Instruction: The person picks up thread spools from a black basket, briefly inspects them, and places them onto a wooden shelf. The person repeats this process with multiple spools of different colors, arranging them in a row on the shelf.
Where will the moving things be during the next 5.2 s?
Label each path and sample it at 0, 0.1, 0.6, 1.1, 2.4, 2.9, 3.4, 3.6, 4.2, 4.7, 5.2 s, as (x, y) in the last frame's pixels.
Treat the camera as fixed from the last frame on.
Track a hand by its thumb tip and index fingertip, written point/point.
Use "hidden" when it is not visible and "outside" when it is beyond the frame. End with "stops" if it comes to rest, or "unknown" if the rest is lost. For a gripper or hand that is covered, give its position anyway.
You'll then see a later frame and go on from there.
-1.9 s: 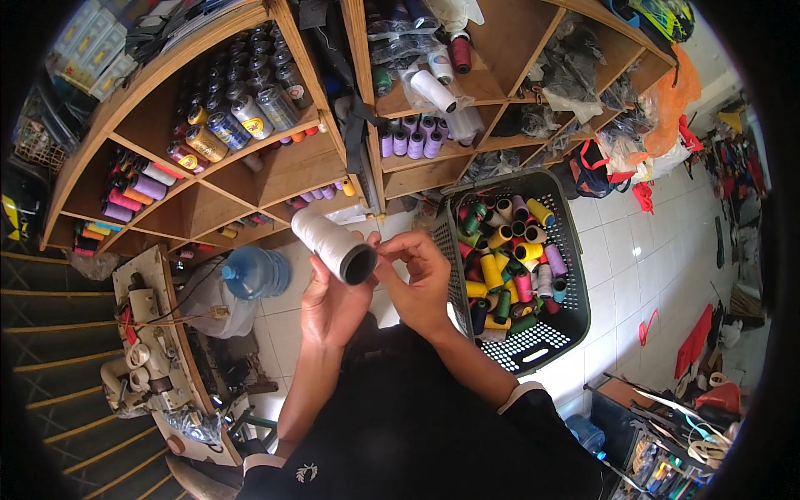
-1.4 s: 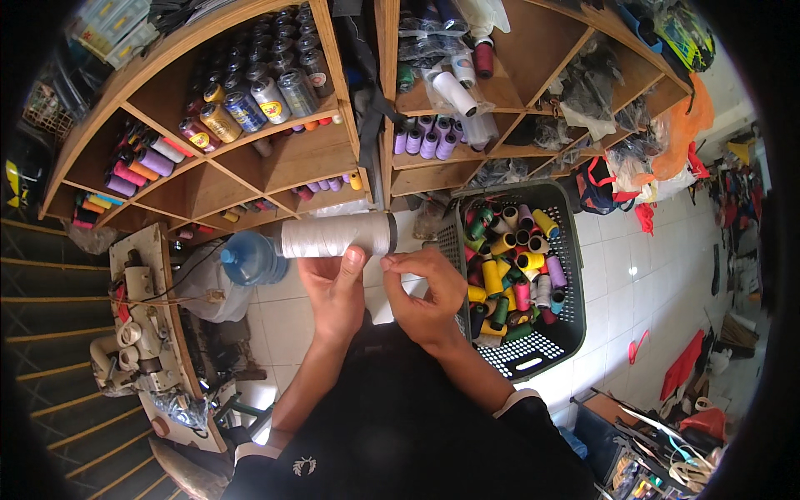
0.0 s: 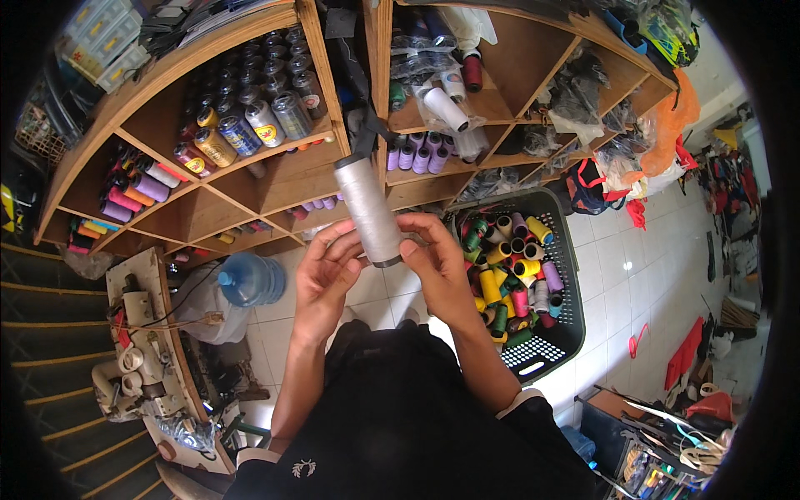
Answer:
white thread spool: (369, 210) (372, 208) (381, 210) (376, 213) (371, 216) (352, 230) (363, 224) (371, 226) (440, 238) (416, 238) (399, 242)
left hand: (362, 262)/(351, 224) (365, 261)/(353, 223) (376, 263)/(371, 248) (377, 254)/(371, 249) (386, 263)/(376, 217) (379, 271)/(360, 222) (375, 262)/(363, 224) (378, 263)/(368, 223) (444, 281)/(433, 235) (425, 277)/(410, 238) (405, 273)/(389, 235)
right hand: (401, 249)/(397, 221) (403, 247)/(399, 220) (412, 243)/(403, 216) (410, 245)/(401, 218) (403, 266)/(418, 233) (394, 258)/(400, 238) (459, 246)/(458, 247) (505, 266)/(508, 262) (472, 273)/(481, 260) (515, 258)/(512, 260) (528, 263)/(530, 263)

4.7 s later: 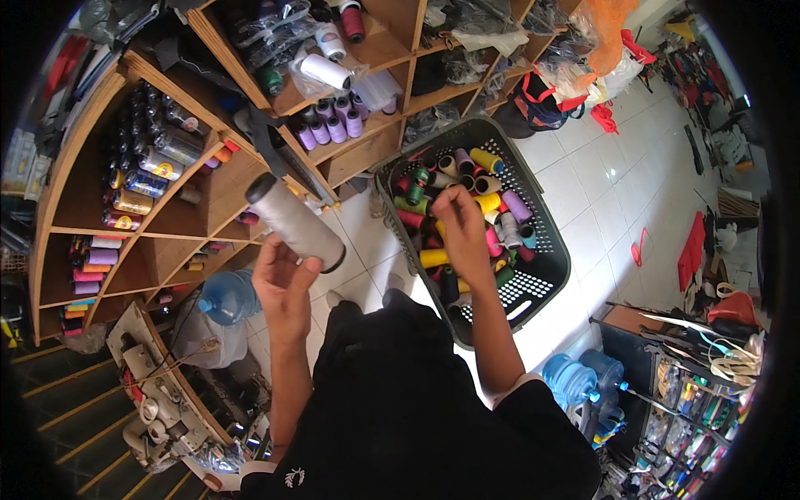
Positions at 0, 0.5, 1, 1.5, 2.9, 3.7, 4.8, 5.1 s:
white thread spool: (295, 224) (286, 232) (250, 243) (225, 246) (161, 279) (190, 219) (173, 210) (172, 210)
left hand: (316, 262)/(293, 225) (288, 266)/(274, 229) (275, 287)/(269, 231) (286, 307)/(260, 244) (224, 294)/(204, 272) (221, 230)/(217, 224) (202, 210)/(202, 208) (200, 211)/(202, 208)
right hand: (439, 205)/(437, 207) (477, 201)/(480, 201) (483, 192)/(487, 193) (326, 273)/(317, 248) (224, 291)/(213, 259) (226, 223)/(223, 210) (207, 207)/(204, 198) (207, 206)/(204, 198)

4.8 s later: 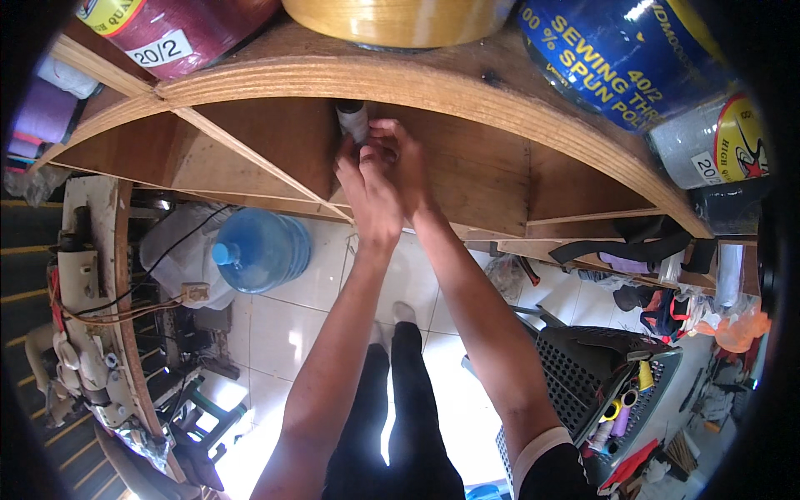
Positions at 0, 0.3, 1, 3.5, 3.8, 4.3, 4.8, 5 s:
white thread spool: (354, 122) (353, 121) hidden (430, 156) stops
teal thread spool: hidden hidden hidden (612, 451) (612, 470) hidden hidden outside
left hand: (361, 152)/(353, 139) (357, 150)/(350, 139) (384, 366)/(383, 359) (391, 432)/(380, 418) (531, 461)/(520, 445) outside/(642, 493) outside/(649, 490) outside/(648, 475)
right hand: (365, 150)/(370, 126) (367, 146)/(370, 128) (413, 364)/(413, 355) (602, 431)/(601, 445) (594, 459)/(596, 461) outside outside (619, 480)/(625, 472)

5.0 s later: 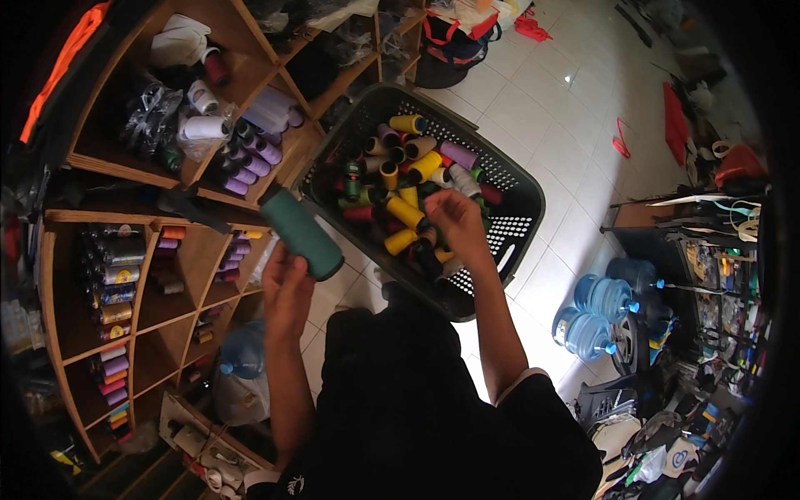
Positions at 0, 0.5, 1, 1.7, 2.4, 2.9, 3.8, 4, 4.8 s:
teal thread spool: (301, 232) (299, 242) (304, 240) (303, 248) (300, 247) (314, 243) (261, 245) (263, 252) (277, 251)
left hand: (299, 260)/(298, 230) (318, 264)/(287, 246) (338, 258)/(291, 239) (323, 277)/(295, 238) (286, 266)/(307, 232) (322, 264)/(303, 231) (281, 266)/(240, 233) (290, 269)/(237, 238) (275, 278)/(262, 232)
right hand: (429, 211)/(429, 199) (469, 198)/(474, 201) (322, 257)/(329, 223) (330, 232)/(334, 227) (315, 242)/(315, 223) (318, 255)/(319, 216) (317, 280)/(311, 250) (322, 269)/(322, 252) (316, 281)/(311, 221)

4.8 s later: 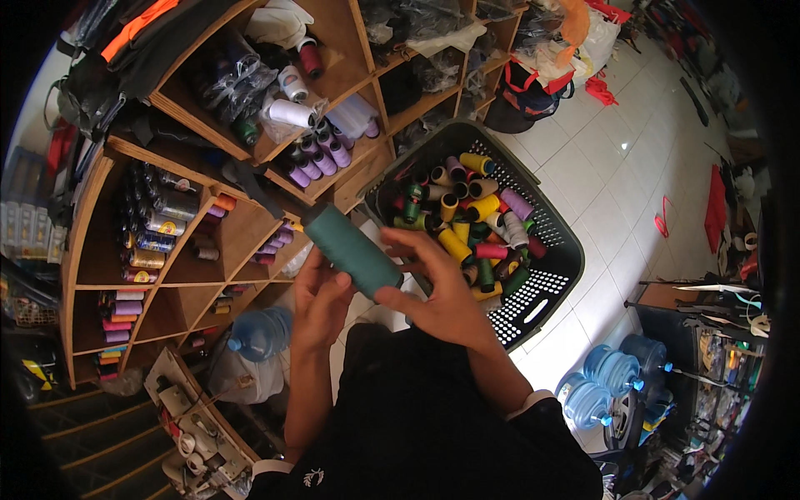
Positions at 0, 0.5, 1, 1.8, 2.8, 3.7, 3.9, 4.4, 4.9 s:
teal thread spool: (352, 251) (359, 254) (361, 256) (302, 286) (230, 239) hidden hidden (247, 195) hidden
left hand: (343, 275)/(337, 229) (343, 257)/(335, 228) (351, 264)/(337, 224) (320, 303)/(297, 284) (237, 244)/(229, 243) (256, 193)/(251, 188) (255, 192)/(250, 187) (250, 206)/(247, 207) (348, 350)/(342, 347)
right hand: (385, 288)/(393, 233) (369, 296)/(383, 246) (382, 295)/(388, 247) (323, 299)/(317, 278) (246, 242)/(238, 232) (241, 200)/(248, 185) (237, 203)/(246, 185) (246, 215)/(258, 200) (333, 300)/(332, 298)

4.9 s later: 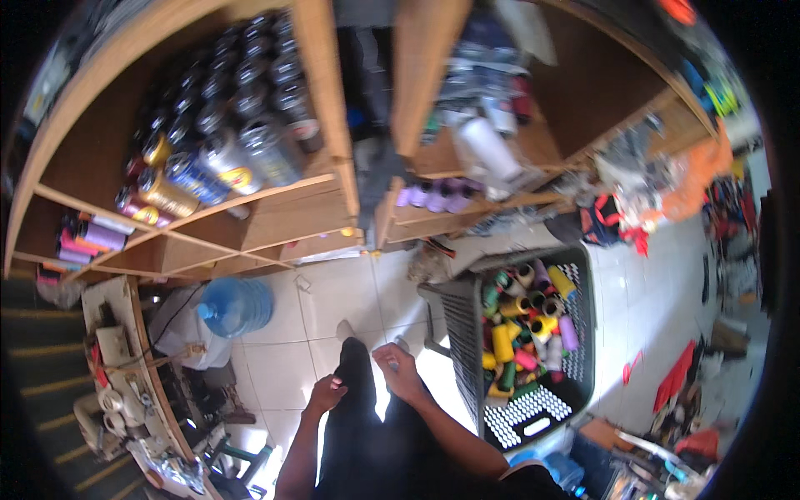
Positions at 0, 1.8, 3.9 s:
dark red thread spool: (559, 370) (559, 370) (595, 384)
green thread spool: (506, 376) (530, 381) (512, 381)
left hand: (345, 388)/(337, 381) (426, 370)/(419, 365) (402, 372)/(398, 362)
right hand: (379, 353)/(377, 350) (533, 392)/(531, 391) (572, 381)/(578, 388)

